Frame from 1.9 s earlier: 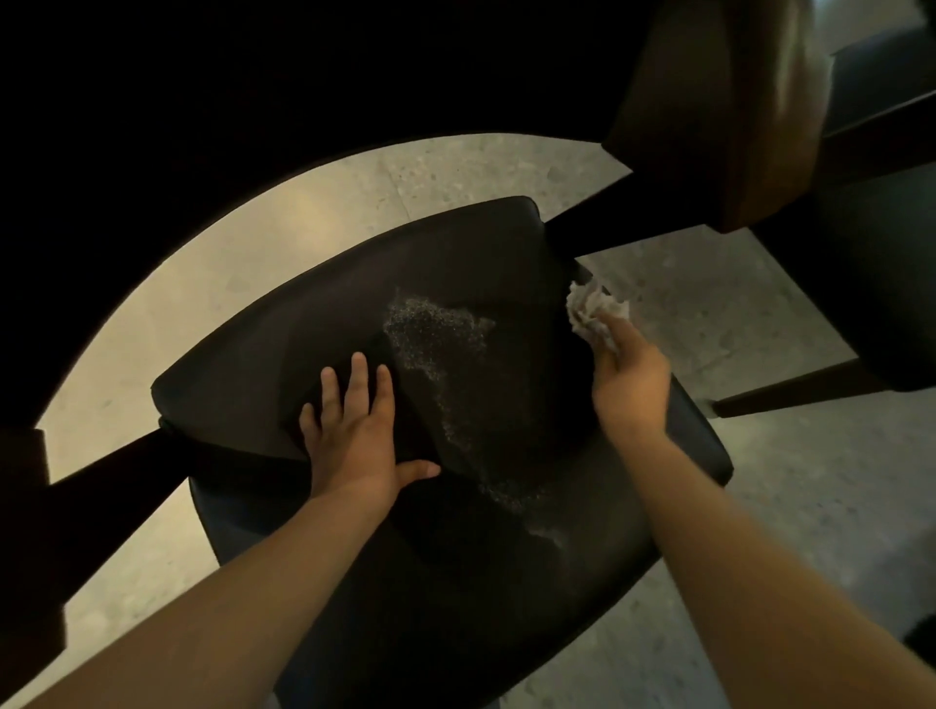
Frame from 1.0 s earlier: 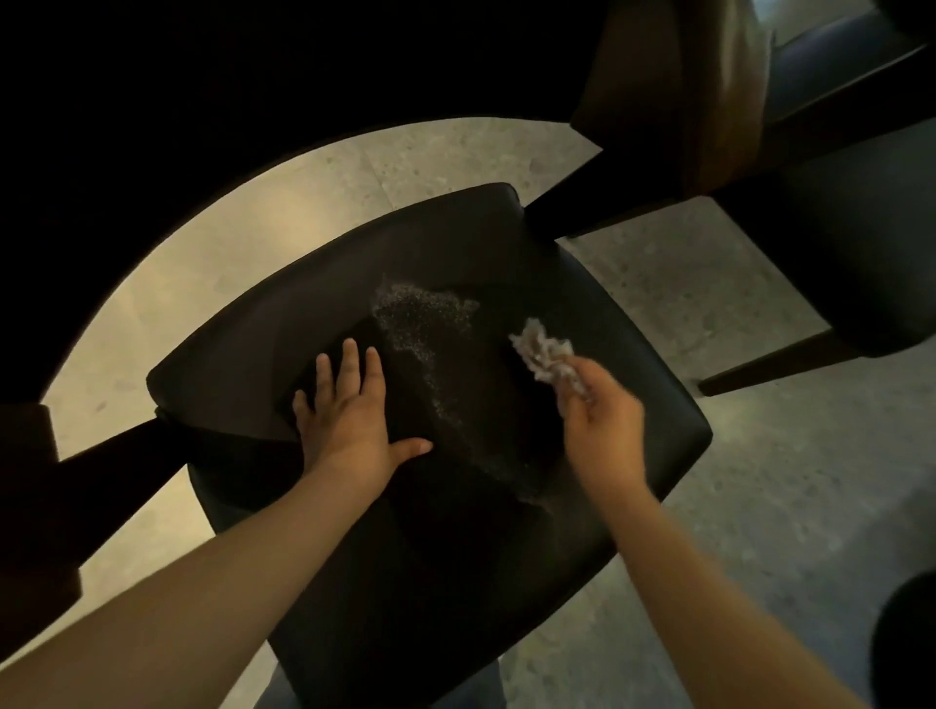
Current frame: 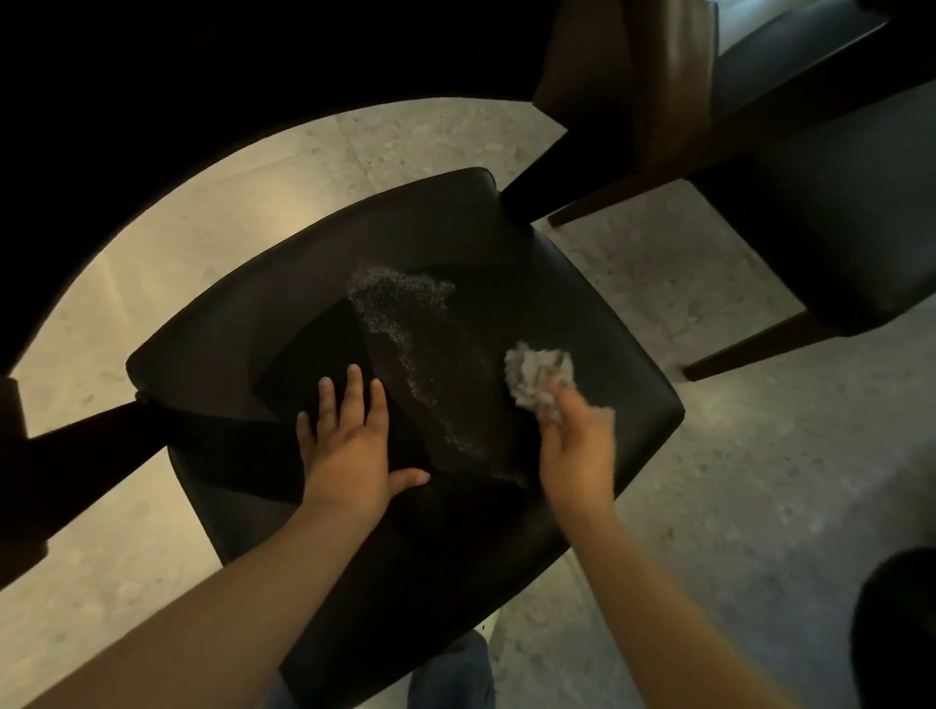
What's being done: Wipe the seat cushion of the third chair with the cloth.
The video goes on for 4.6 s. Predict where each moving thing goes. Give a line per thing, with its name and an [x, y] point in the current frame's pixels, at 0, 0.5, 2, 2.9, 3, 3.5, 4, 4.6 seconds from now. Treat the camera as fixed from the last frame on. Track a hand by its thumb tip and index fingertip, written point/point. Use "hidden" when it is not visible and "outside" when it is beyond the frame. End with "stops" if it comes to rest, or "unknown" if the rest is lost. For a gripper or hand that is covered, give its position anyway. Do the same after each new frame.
small gray cloth: [538, 377] [579, 390] [565, 471] [514, 321] [503, 299] [476, 293] [411, 282] [388, 258]
left hand: [425, 465]/[376, 373] [424, 469]/[376, 373] [424, 469]/[375, 371] [391, 436]/[339, 359] [385, 426]/[324, 349] [379, 417]/[307, 340] stops
right hand: [547, 405]/[533, 382] [581, 422]/[576, 394] [573, 511]/[573, 472] [530, 335]/[516, 309] [523, 316]/[510, 288] [497, 307]/[481, 283] [438, 299]/[419, 287] [416, 267]/[400, 254]

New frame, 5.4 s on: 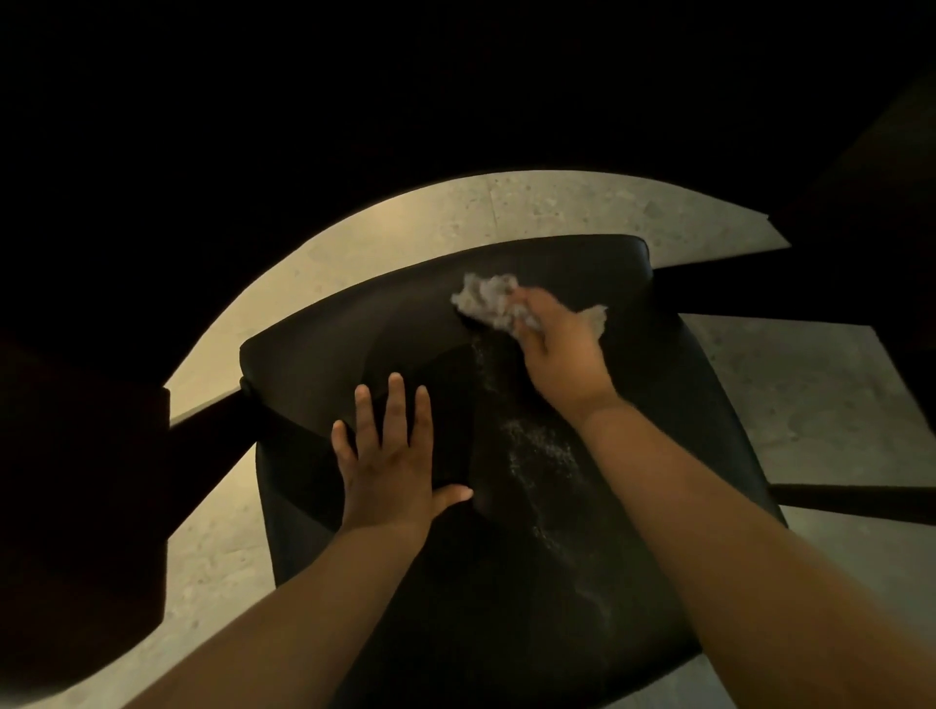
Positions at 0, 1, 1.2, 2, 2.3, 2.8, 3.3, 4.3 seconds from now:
small gray cloth: [494, 301] [448, 285] [455, 371] [502, 253] [510, 346] [538, 400] [529, 358] [465, 357]
left hand: [471, 477]/[418, 381] [452, 466]/[402, 386] [427, 455]/[384, 391] [439, 486]/[389, 415] [438, 494]/[388, 418] [443, 465]/[391, 384] stops
right hand: [523, 323]/[509, 292] [477, 297]/[463, 277] [483, 392]/[456, 371] [529, 267]/[515, 246] [541, 352]/[520, 333] [556, 380]/[541, 362] [547, 366]/[551, 335] [486, 368]/[475, 337]

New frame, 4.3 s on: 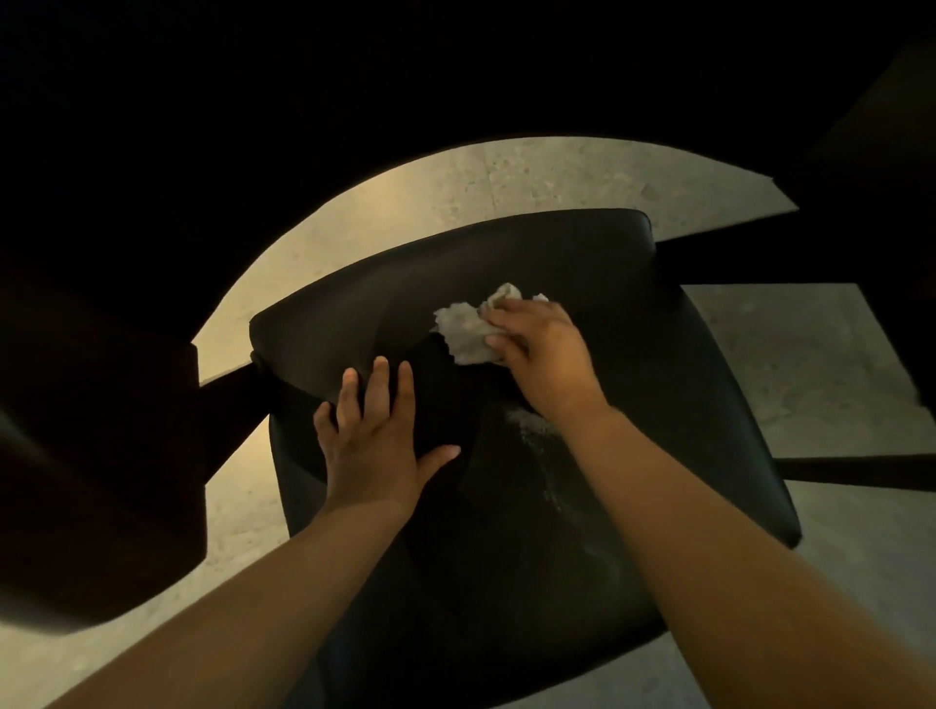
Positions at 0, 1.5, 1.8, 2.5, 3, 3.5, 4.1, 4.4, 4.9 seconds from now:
small gray cloth: [474, 327] [534, 456] [504, 456] [455, 315] [607, 466] [612, 507] [696, 598] [601, 527] [553, 408]
left hand: [456, 435]/[403, 356] [395, 518]/[375, 449] [404, 514]/[377, 444] [405, 511]/[379, 430] [405, 518]/[391, 432] [466, 548]/[464, 453] [466, 548]/[463, 451] [465, 548]/[464, 451] [459, 498]/[447, 410]
right hand: [496, 337]/[484, 308] [542, 465]/[560, 440] [512, 468]/[527, 441] [466, 319]/[482, 295] [621, 472]/[649, 453] [623, 522]/[657, 500] [688, 626]/[712, 617] [609, 556]/[631, 525] [548, 428]/[586, 397]

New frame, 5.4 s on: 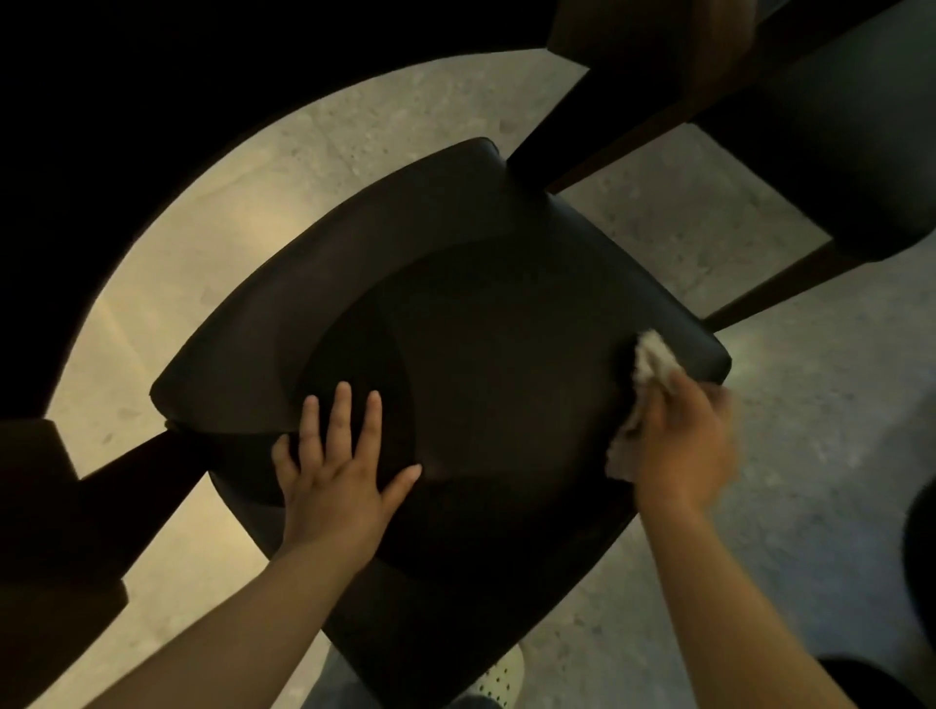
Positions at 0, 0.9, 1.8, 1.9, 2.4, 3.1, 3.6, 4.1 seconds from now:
small gray cloth: [646, 387] [519, 374] [588, 470] [682, 497] [663, 441] [583, 313] [611, 376] [660, 430]
left hand: [413, 462]/[366, 387] [415, 459]/[369, 387] [394, 566]/[368, 489] [412, 564]/[385, 485] [428, 532]/[401, 457] [430, 425]/[396, 362] [519, 443]/[494, 371] [537, 466]/[520, 394]
right hand: [660, 386]/[673, 366] [522, 412]/[533, 368] [593, 507]/[594, 482] [694, 515]/[703, 505] [683, 452]/[683, 447] [586, 348]/[593, 317] [620, 414]/[626, 368] [667, 452]/[665, 436]

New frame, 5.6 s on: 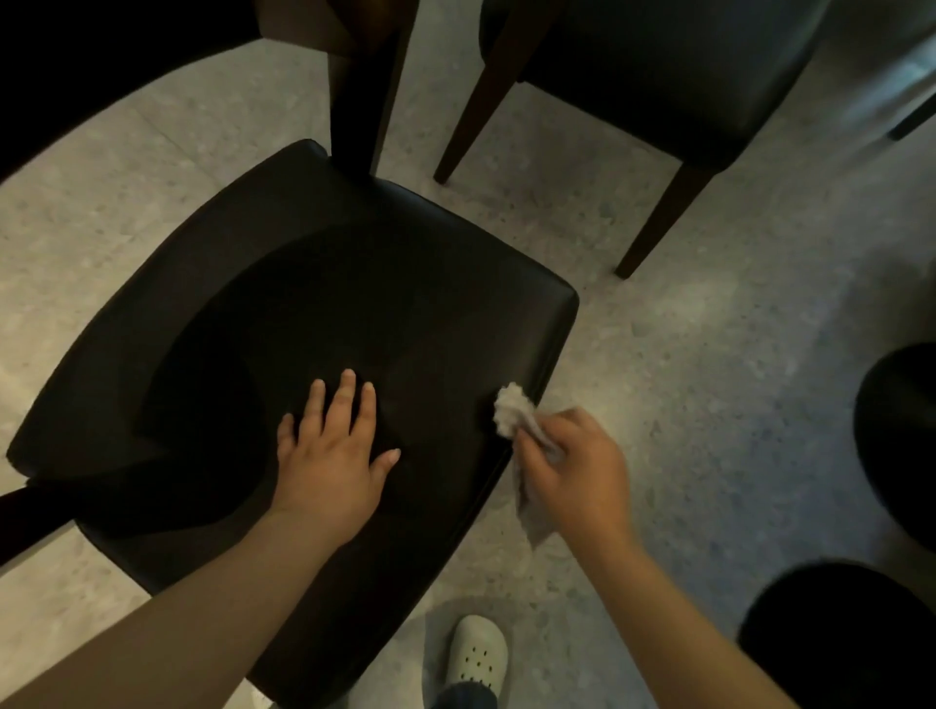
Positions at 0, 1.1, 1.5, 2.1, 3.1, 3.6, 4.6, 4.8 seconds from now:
small gray cloth: [524, 436] [508, 506] [500, 440] [453, 533] [446, 536] [430, 562] [340, 657] outside
left hand: [398, 440]/[369, 374] [396, 442]/[367, 375] [395, 443]/[365, 375] [353, 521]/[328, 447] [312, 559]/[301, 480] [274, 633]/[273, 540] [215, 670]/[231, 576] outside/[194, 635]
right hand: [525, 427]/[522, 423] [515, 509]/[507, 483] [493, 455]/[511, 409] [457, 539]/[468, 488] [449, 549]/[474, 498] [437, 560]/[460, 512] [323, 689]/[365, 628] outside

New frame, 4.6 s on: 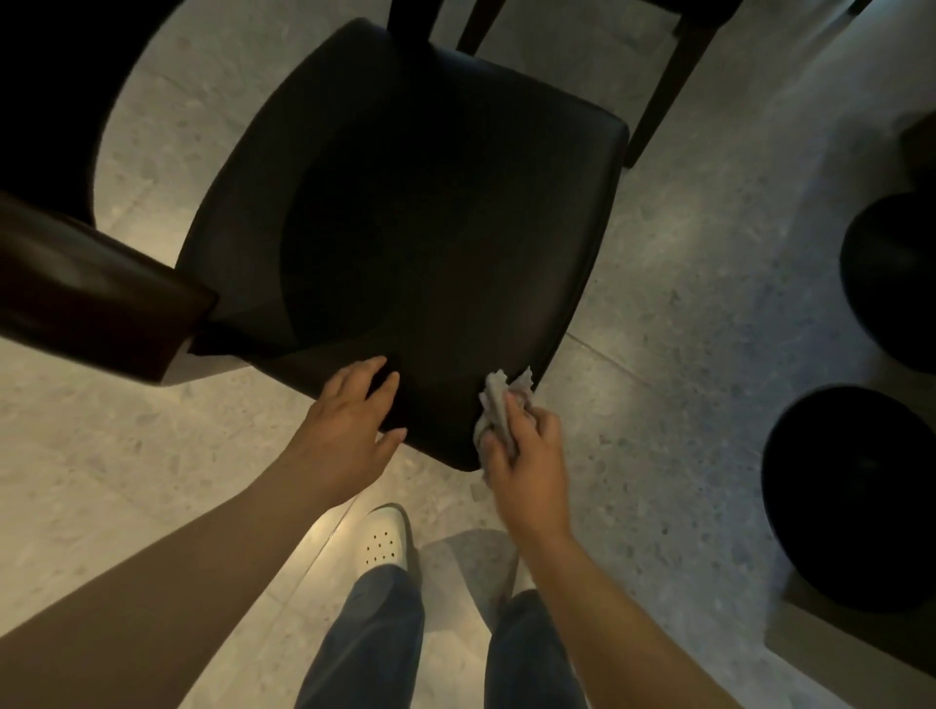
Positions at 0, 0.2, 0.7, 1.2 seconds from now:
small gray cloth: [500, 405] [453, 505] [875, 432] hidden
left hand: [407, 423]/[396, 364] [394, 460]/[380, 405] [627, 420]/[606, 301] unknown
right hand: [494, 426]/[514, 385] [459, 498]/[462, 465] [898, 435]/[884, 375] unknown

